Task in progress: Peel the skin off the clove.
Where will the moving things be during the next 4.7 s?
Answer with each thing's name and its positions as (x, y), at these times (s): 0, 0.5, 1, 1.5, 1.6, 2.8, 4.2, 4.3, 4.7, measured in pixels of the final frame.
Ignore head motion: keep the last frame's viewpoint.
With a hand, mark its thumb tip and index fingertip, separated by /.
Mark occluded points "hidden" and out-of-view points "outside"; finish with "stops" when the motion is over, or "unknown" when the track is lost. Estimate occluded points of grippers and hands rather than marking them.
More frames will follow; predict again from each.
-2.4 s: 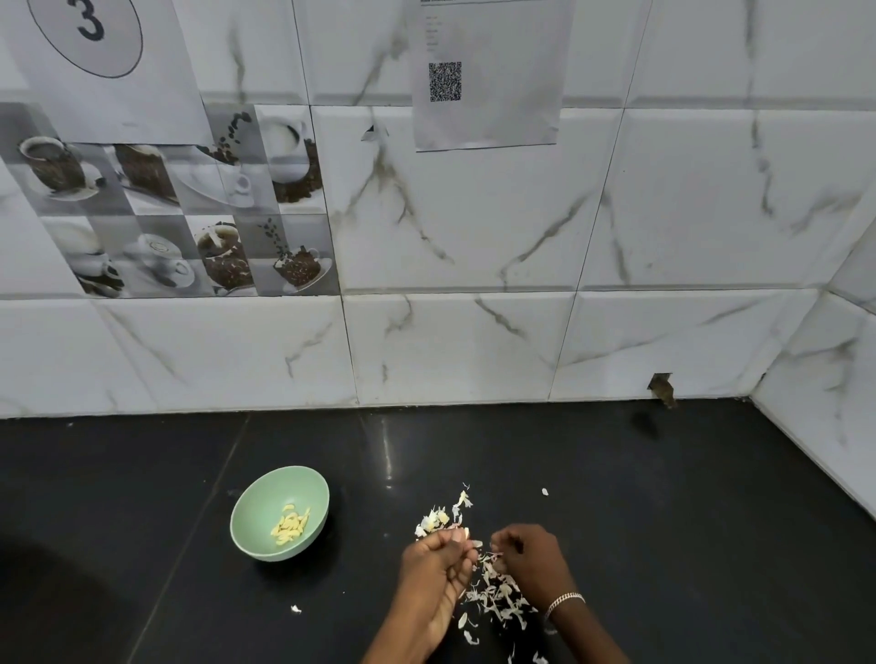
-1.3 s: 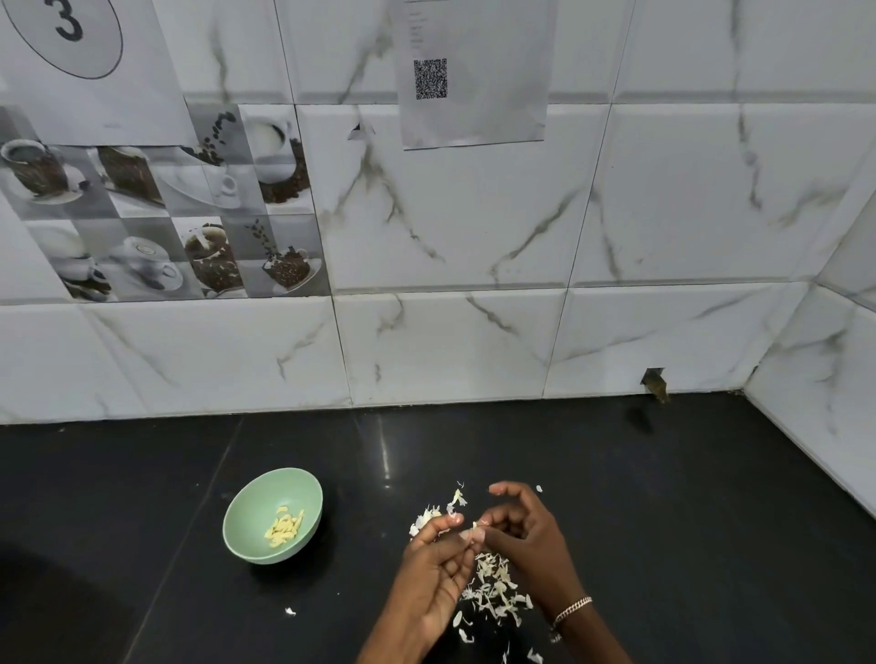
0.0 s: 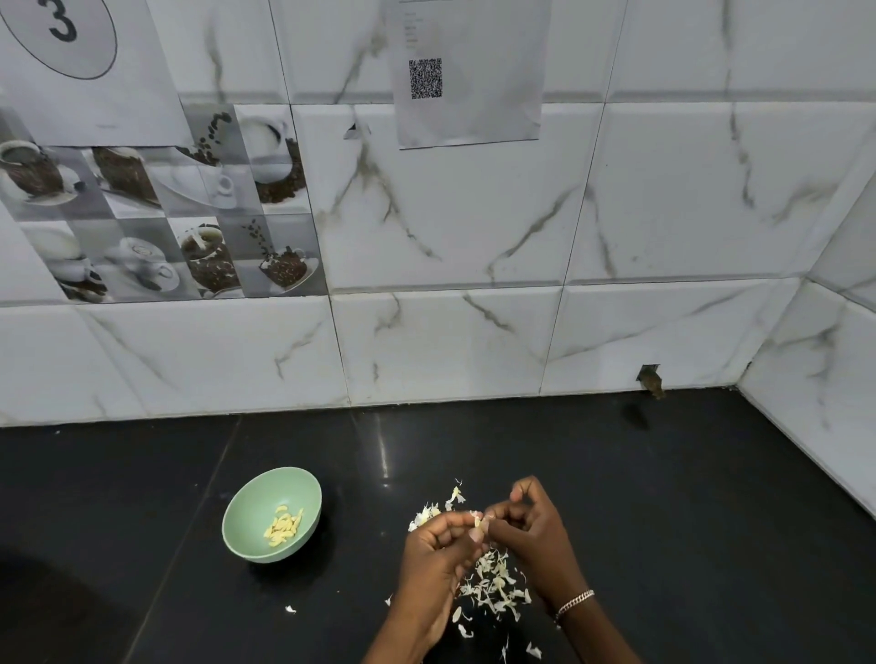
left hand: (481, 539)/(479, 527) (478, 542)/(474, 532) (469, 538)/(465, 529) (474, 531)/(471, 526) (474, 531)/(474, 526) (474, 528)/(478, 527) (464, 521)/(473, 543) (466, 521)/(476, 524) (471, 522)/(476, 516)
right hand: (485, 526)/(514, 506) (487, 528)/(509, 507) (496, 520)/(482, 526) (478, 529)/(472, 531) (479, 526)/(475, 530) (474, 525)/(481, 537) stops

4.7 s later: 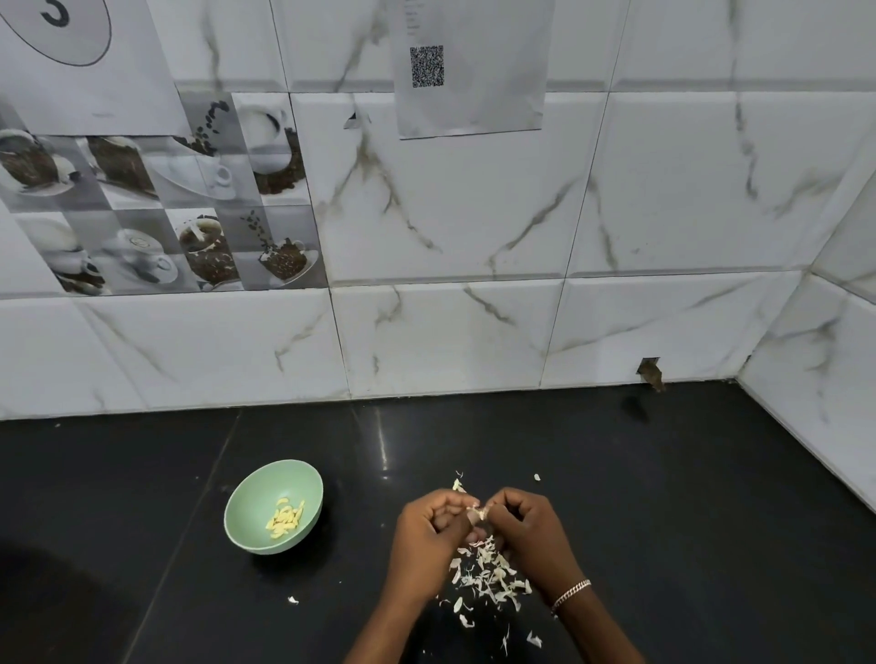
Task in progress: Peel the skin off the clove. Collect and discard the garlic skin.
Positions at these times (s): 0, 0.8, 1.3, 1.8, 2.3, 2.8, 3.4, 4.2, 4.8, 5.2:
garlic clove: (480, 515) (468, 529) (468, 532) (447, 521) (372, 496) (290, 525) hidden hidden hidden hidden
pile of garlic skins: (490, 575) (490, 575) (490, 575) (490, 575) (490, 575) (490, 575) (490, 575) (482, 559) (477, 562) (467, 540)
left hand: (473, 514)/(478, 508) (442, 526)/(441, 520) (445, 524)/(447, 524) (445, 528)/(446, 525) (413, 558)/(420, 554) (352, 572)/(362, 569) (341, 591)/(318, 568) (438, 544)/(418, 510) (374, 590)/(360, 554) (417, 606)/(382, 560)
right hand: (486, 512)/(487, 528) (485, 520)/(490, 532) (469, 533)/(485, 531) (449, 525)/(448, 533) (375, 497)/(378, 499) (303, 478)/(285, 486) (377, 507)/(381, 511) outside/(484, 615) outside/(402, 644) (435, 617)/(441, 547)

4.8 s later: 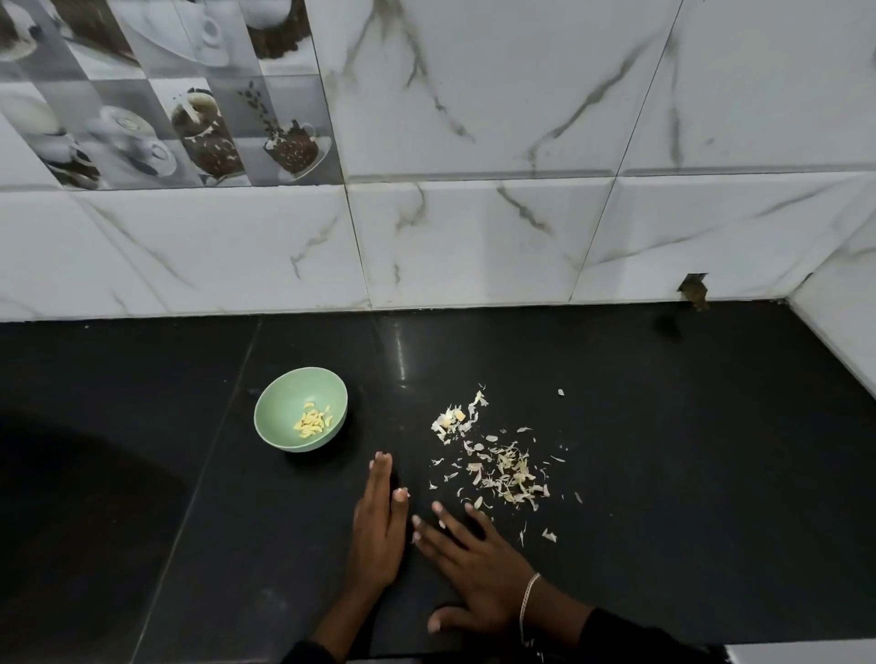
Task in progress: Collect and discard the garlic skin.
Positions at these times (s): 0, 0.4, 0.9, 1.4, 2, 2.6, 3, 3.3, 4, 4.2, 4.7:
pile of garlic skins: (500, 468) (489, 448) (502, 467) (502, 462) (491, 447) (496, 442) (495, 450) (492, 441) (492, 443) stops
left hand: (400, 489)/(385, 456) (440, 504)/(407, 462) (466, 477)/(414, 435) (487, 446)/(440, 406) (477, 420)/(443, 385) (491, 395)/(464, 368) (503, 416)/(496, 385) (476, 410)/(461, 378) (484, 419)/(466, 384) (495, 421)/(471, 388) (488, 440)/(470, 400)
right hand: (430, 618)/(426, 533) (457, 513)/(463, 453) (530, 553)/(579, 481) (489, 490)/(536, 431) (532, 438)/(564, 406) (542, 399)/(568, 383) (506, 435)/(516, 401) (531, 409)/(544, 383) (510, 414)/(521, 381) (492, 422)/(503, 379) (506, 420)/(500, 404)

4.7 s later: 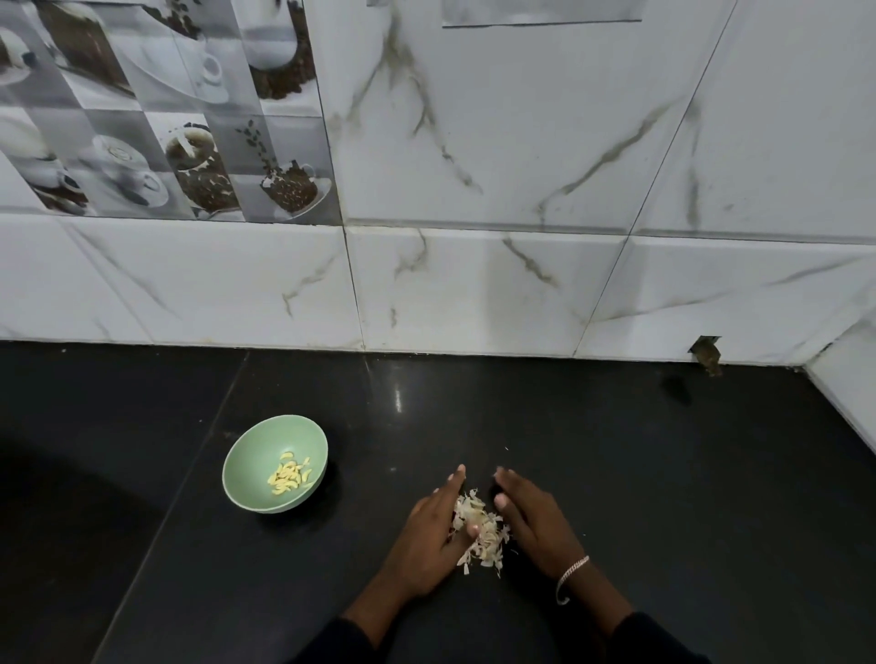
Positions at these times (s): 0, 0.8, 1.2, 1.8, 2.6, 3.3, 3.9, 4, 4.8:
left hand: (479, 519)/(461, 467) (483, 519)/(468, 471) (483, 509)/(469, 465) (478, 494)/(455, 465) (464, 488)/(453, 459) (498, 511)/(482, 468) (487, 500)/(478, 477) (483, 503)/(476, 478) (459, 511)/(477, 497)
right hand: (499, 494)/(495, 470) (485, 521)/(492, 468) (490, 488)/(494, 455) (546, 489)/(559, 464) (525, 477)/(523, 457) (494, 485)/(495, 465) (491, 501)/(476, 483) (492, 504)/(477, 485) (498, 508)/(482, 492)

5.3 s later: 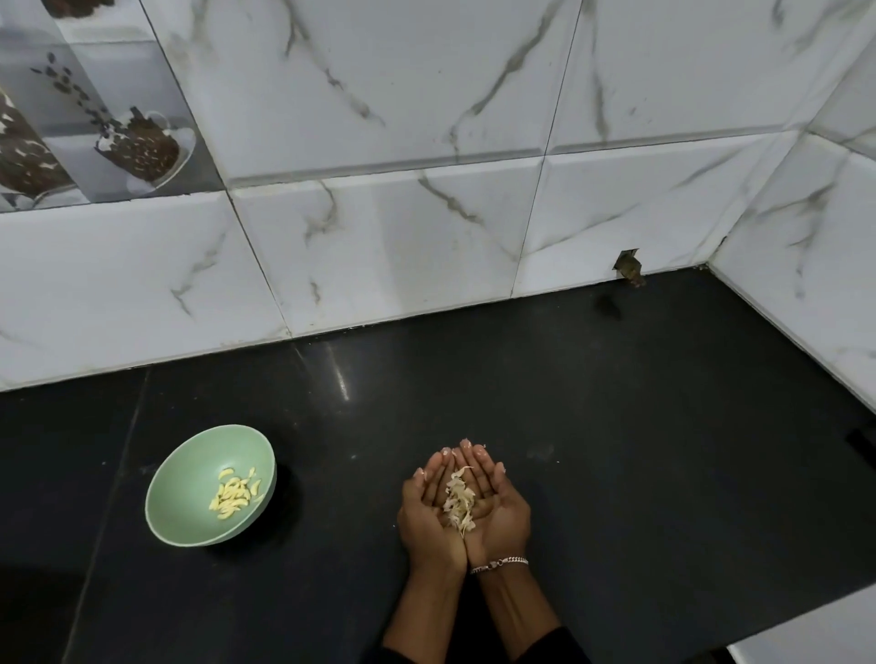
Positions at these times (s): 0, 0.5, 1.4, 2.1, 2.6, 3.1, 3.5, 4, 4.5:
pile of garlic skins: (460, 500) (503, 527) outside outside outside outside outside stops
left hand: (426, 474)/(448, 458) (466, 488)/(492, 473) outside outside outside outside outside outside outside
right hand: (491, 465)/(465, 452) (538, 489)/(514, 471) outside outside outside outside outside outside outside

